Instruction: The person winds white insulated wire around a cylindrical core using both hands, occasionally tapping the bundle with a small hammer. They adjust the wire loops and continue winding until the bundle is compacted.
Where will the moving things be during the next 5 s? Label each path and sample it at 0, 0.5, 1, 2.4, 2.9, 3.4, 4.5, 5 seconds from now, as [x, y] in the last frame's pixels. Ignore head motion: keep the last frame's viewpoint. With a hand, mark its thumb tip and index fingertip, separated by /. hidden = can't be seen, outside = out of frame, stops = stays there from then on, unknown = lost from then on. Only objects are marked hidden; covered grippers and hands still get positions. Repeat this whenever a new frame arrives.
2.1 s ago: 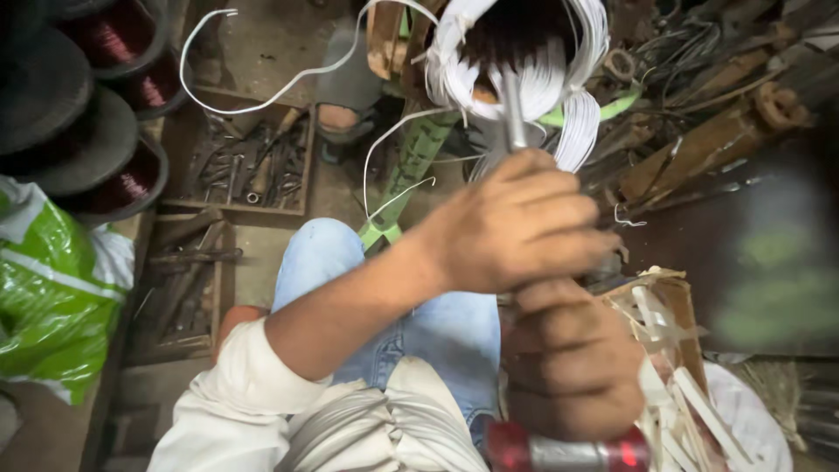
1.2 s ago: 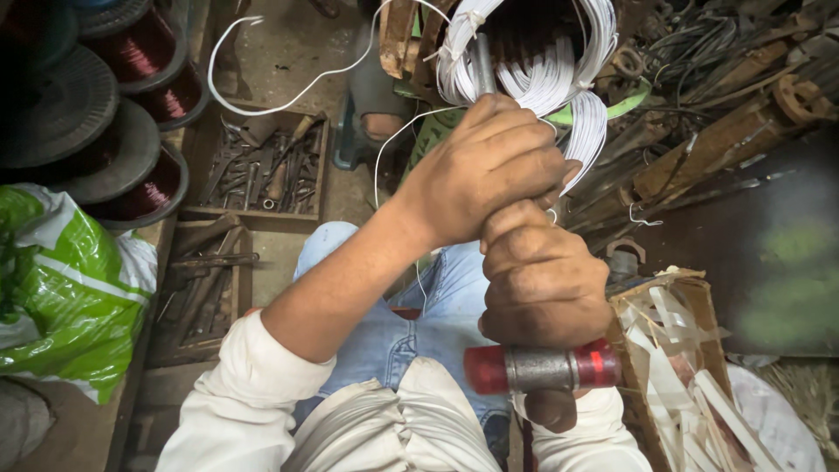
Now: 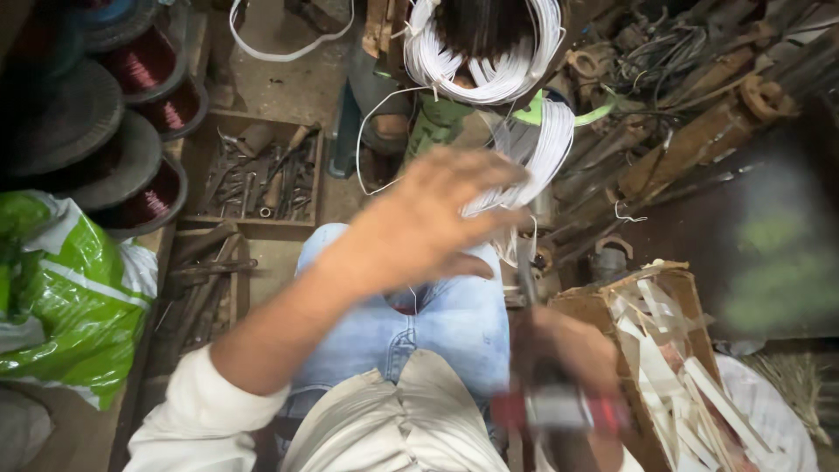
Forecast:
red-faced mallet with steel handle: [544, 354] [722, 359] [591, 145] [552, 194] [574, 334] [581, 303] [722, 178] [615, 144]
cylindrical motor stator with white windings: [481, 26] [510, 25] [517, 29] hidden hidden hidden [495, 55] [498, 43]
green swivel plate with hook arm: [531, 111] [531, 111] [531, 111] hidden hidden hidden [385, 35] [385, 35]
left hand: [485, 260]/[513, 216] [492, 77]/[381, 6] [488, 71]/[399, 8] unknown
right hand: [491, 375]/[512, 355] [677, 306]/[705, 289] [597, 169]/[594, 142] [555, 221]/[567, 192] [569, 331]/[590, 319] [570, 301]/[601, 289] [606, 148]/[618, 65] [597, 162]/[603, 110]

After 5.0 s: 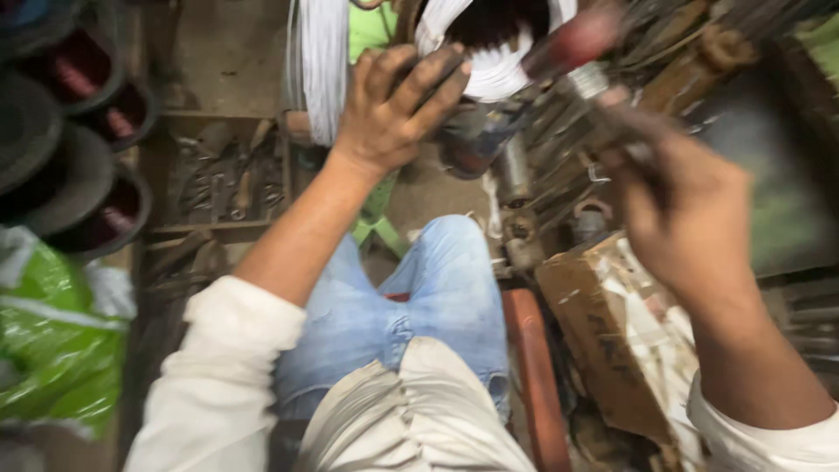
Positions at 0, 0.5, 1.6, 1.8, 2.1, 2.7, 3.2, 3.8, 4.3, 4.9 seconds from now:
red-faced mallet with steel handle: [629, 131] [515, 127] [476, 98] [571, 114] [578, 145] [576, 239] [603, 256] [558, 128] [544, 199] [424, 353]
cylindrical motor stator with white windings: [488, 26] [486, 21] [472, 16] [476, 19] [471, 23] [480, 13] [422, 18] [507, 18] [506, 9] [493, 47]
green swivel plate with hook arm: [371, 29] [371, 29] [371, 29] [371, 29] [371, 29] [371, 29] [465, 63] [520, 44] [588, 19] [591, 32]
left hand: [446, 100]/[463, 67] [409, 85]/[354, 10] [435, 75]/outside [435, 73]/outside [438, 70]/outside [509, 106]/[492, 51] [311, 52]/[298, 27] [471, 52]/outside [466, 40]/outside [448, 262]/[448, 236]
right hand: [610, 150]/[615, 97] [526, 150]/[547, 102] [479, 129]/[496, 81] [539, 147]/[569, 98] [568, 162]/[565, 102] [552, 241]/[583, 219] [587, 264]/[616, 247] [610, 149]/[606, 123] [516, 228]/[531, 196] [461, 271]/[455, 257]

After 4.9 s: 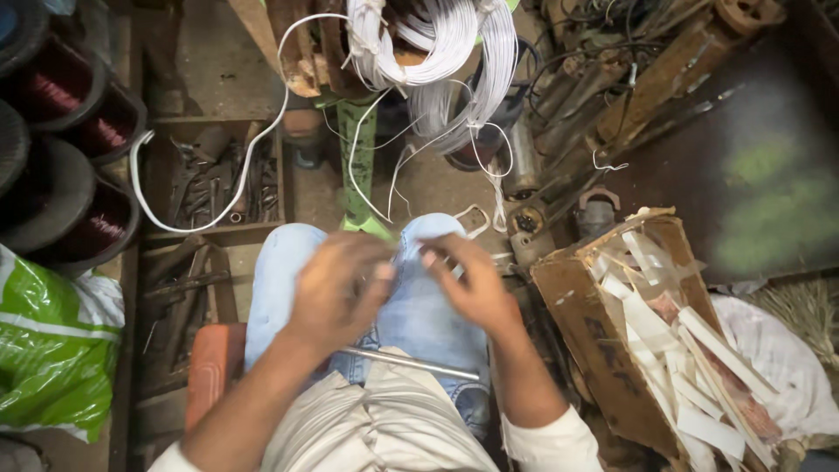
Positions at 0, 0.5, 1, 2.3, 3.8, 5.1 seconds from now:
green swivel plate with hook arm: [399, 27] [323, 66] stops
left hand: [393, 265]/[388, 238] [549, 149]/[506, 83] [332, 273]/[325, 247] [236, 317]/[205, 311] [234, 314]/[200, 309] [229, 313]/[195, 306]
right hand: [429, 271]/[424, 256] [439, 280]/[437, 277] [529, 223]/[521, 224] [516, 206]/[520, 201] [506, 205]/[511, 201] [498, 204]/[503, 200]

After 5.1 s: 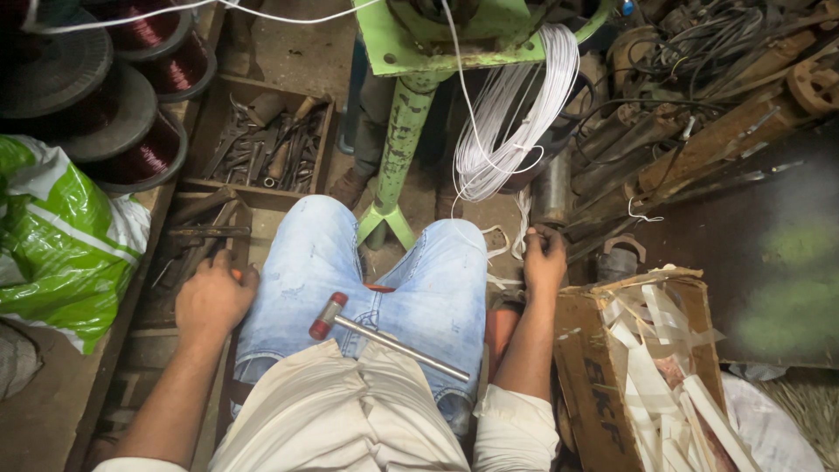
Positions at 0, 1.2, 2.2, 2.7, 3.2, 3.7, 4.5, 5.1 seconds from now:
large bundle of white wire coils: [518, 111] [518, 111] [518, 111] [518, 111] [518, 111] [518, 111] [518, 111] [536, 94]
left hand: [255, 270]/[225, 256] [254, 270]/[226, 257] [253, 269]/[226, 256] [254, 270]/[225, 256] [254, 270]/[227, 257] [255, 271]/[225, 257] [471, 126]/[422, 115] [595, 92]/[554, 70]

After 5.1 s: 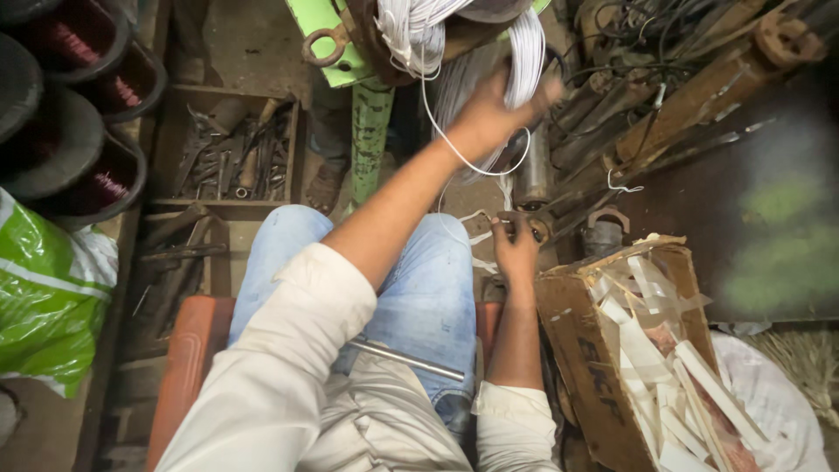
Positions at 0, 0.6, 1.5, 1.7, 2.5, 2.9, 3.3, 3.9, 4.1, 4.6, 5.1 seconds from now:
large bundle of white wire coils: [498, 79] [480, 115] [573, 157] [536, 131] [527, 111] [536, 136] [532, 126] [567, 132] [524, 256] [653, 271] [586, 216]
left hand: [558, 71]/[516, 50] [503, 137]/[482, 110] [549, 32]/[571, 50] [556, 52]/[561, 87] [580, 66]/[591, 111] [556, 29]/[615, 86] [568, 19]/[611, 72] [635, 82]/[611, 125] [580, 277]/[555, 269] [508, 260]/[610, 159] [640, 60]/[596, 49]
right hand: [495, 219]/[502, 214] [488, 218]/[497, 212] [486, 220]/[493, 217] [484, 222]/[493, 217] [611, 216]/[612, 201] [562, 232]/[555, 219] [551, 234]/[540, 227] [545, 236]/[551, 229] [560, 271]/[646, 232] [761, 316]/[735, 304] [560, 37]/[567, 45]

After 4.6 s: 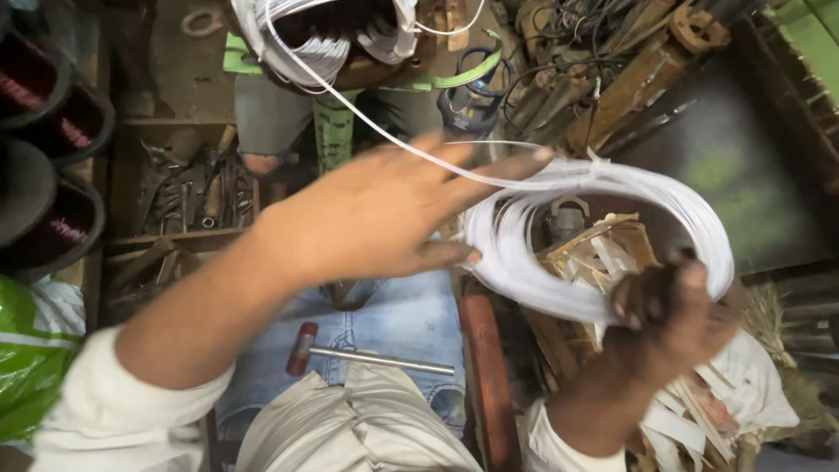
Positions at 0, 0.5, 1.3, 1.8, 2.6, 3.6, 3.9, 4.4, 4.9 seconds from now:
large bundle of white wire coils: [596, 239] [530, 195] [463, 150] [463, 136] [389, 145] stops
single white wire coil: hidden hidden hidden [558, 139] [400, 226] [300, 207] [321, 236] [394, 272] [350, 306]
left hand: [470, 243]/[542, 144] [548, 59]/[514, 53] [455, 136]/[478, 128] [478, 137]/[468, 105] [304, 262]/[346, 233] [201, 274]/[264, 302] [222, 310]/[268, 360] [199, 288]/[207, 268] [310, 335]/[366, 282]
right hand: [689, 265]/[669, 258] [492, 45]/[500, 50] [468, 98]/[487, 65] [515, 46]/[519, 24] [510, 287]/[485, 287] [347, 339]/[350, 340] [372, 374]/[371, 351] [423, 289]/[414, 278] [387, 301]/[375, 292]

